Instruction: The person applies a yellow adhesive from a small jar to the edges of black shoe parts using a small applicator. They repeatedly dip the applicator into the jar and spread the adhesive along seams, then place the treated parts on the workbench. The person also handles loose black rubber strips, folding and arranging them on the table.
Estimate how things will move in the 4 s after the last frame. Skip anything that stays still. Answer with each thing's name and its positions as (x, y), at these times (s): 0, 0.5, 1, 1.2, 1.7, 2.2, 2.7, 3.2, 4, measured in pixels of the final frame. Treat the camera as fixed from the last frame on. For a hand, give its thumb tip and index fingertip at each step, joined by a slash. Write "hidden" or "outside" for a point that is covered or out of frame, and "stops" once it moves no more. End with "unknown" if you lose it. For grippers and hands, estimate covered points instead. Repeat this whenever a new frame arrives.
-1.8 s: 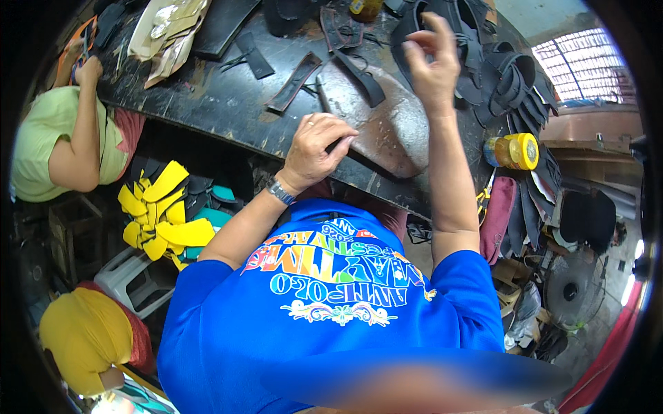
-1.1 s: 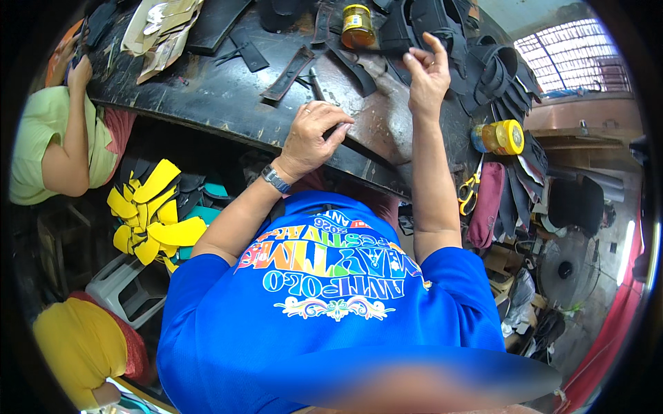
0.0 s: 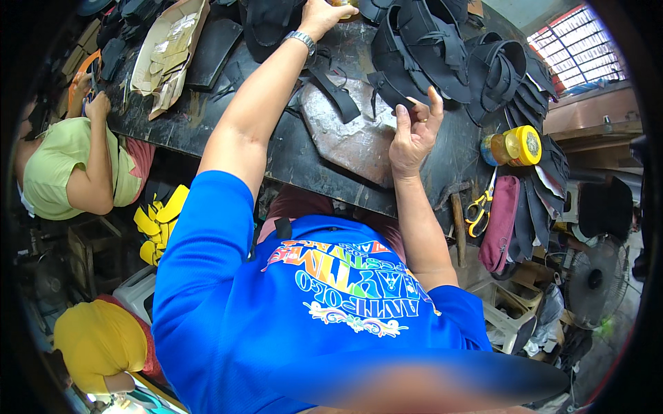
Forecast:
small adhesive jar with yellow lid: (344, 7) hidden hidden hidden hidden (325, 30) (325, 30) hidden hidden
black strap with tassel: (390, 91) (388, 91) (376, 103) (370, 107) (361, 118) (258, 78) (248, 89) (234, 89) (234, 89)
black strap with tassel: (335, 93) (335, 93) (335, 93) (335, 93) (335, 93) (335, 93) (335, 93) (329, 94) (347, 133)
black strap with tassel: (307, 52) (307, 52) (307, 52) (307, 52) (307, 52) (307, 52) (307, 52) (307, 52) (352, 76)
left hand: (354, 12)/outside (344, 32)/(330, 13) (346, 96)/(355, 73) (333, 108)/(338, 76) (330, 120)/(335, 93) (250, 94)/(254, 86) (232, 76)/(232, 73) (270, 91)/(272, 83) (327, 97)/(325, 87)
right hand: (397, 107)/(429, 88) (408, 106)/(438, 86) (410, 107)/(435, 84) (405, 109)/(431, 83) (391, 114)/(413, 81) (380, 116)/(385, 85) (375, 115)/(381, 85) (345, 108)/(356, 75) (364, 155)/(376, 121)

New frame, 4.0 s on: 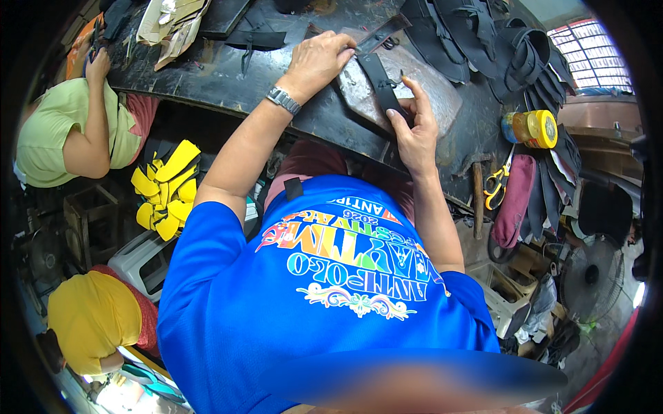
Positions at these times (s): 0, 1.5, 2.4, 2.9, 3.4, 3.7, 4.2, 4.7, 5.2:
black strap with tassel: (380, 86) (425, 135) (418, 133) (427, 144) (420, 150) (431, 139) (422, 123) (435, 122) (434, 120)
black strap with tassel: (380, 35) hidden hidden hidden hidden (376, 20) stops
left hand: (354, 52)/(352, 42) (380, 126)/(388, 125) (379, 122)/(387, 123) (407, 150)/(410, 148) (404, 152)/(406, 150) (397, 141)/(401, 128) (378, 116)/(379, 108) (366, 106)/(367, 97) (356, 109)/(360, 101)
right hand: (390, 114)/(405, 80) (423, 156)/(443, 129) (413, 161)/(428, 129) (425, 149)/(452, 116) (420, 147)/(440, 115) (411, 150)/(436, 113) (393, 151)/(409, 114) (401, 147)/(419, 111) (405, 139)/(432, 104)

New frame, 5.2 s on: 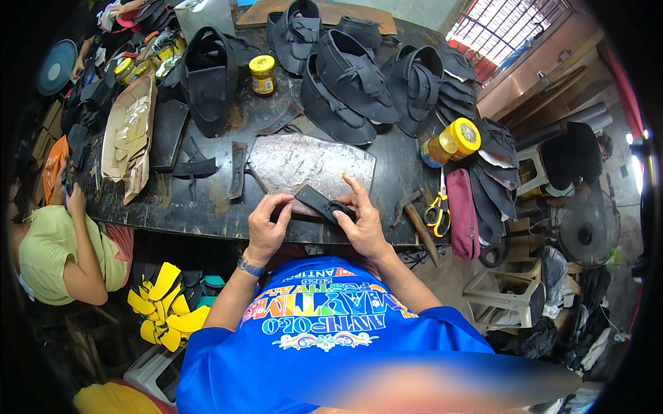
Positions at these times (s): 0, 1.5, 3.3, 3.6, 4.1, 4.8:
black strap with tassel: (324, 205) (320, 6) (365, 32) (366, 35) (364, 35) (369, 34)
left hand: (288, 205)/(288, 198) (298, 214)/(298, 208) (289, 235)/(290, 227) (290, 236)/(291, 228) (291, 241)/(293, 233) (293, 246)/(296, 237)
right hand: (337, 214)/(347, 175) (325, 8)/outside (371, 30)/(390, 27) (374, 34)/(393, 28) (379, 28)/(390, 17) (381, 24)/(390, 17)

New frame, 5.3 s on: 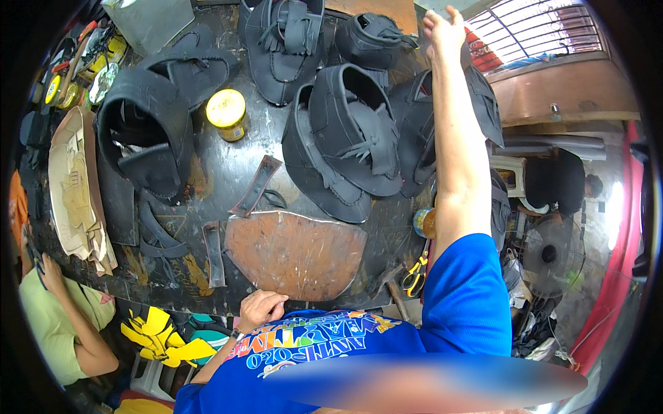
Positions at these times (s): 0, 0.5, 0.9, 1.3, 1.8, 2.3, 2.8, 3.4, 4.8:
black strap with tassel: (214, 255) (214, 255) (214, 255) (213, 266) (222, 280) (247, 296) (241, 292) (170, 219) (191, 315)
black strap with tassel: (256, 186) (256, 186) (256, 186) (249, 187) (266, 258) (264, 305) (248, 292) (172, 216) (189, 313)
left hand: (280, 301)/(283, 297) (289, 300)/(292, 299) (237, 280)/(228, 270) (201, 271)/(207, 263) (198, 279)/(213, 267) (234, 282)/(245, 276) (256, 289)/(247, 273) (158, 208)/(155, 195) outside
right hand: (426, 12)/(445, 7) (276, 205)/(268, 144) (270, 188)/(239, 168) (245, 184)/(232, 157) (292, 242)/(293, 191) (267, 289)/(250, 246) (260, 277)/(260, 238) (280, 278)/(276, 266) (280, 282)/(280, 271)

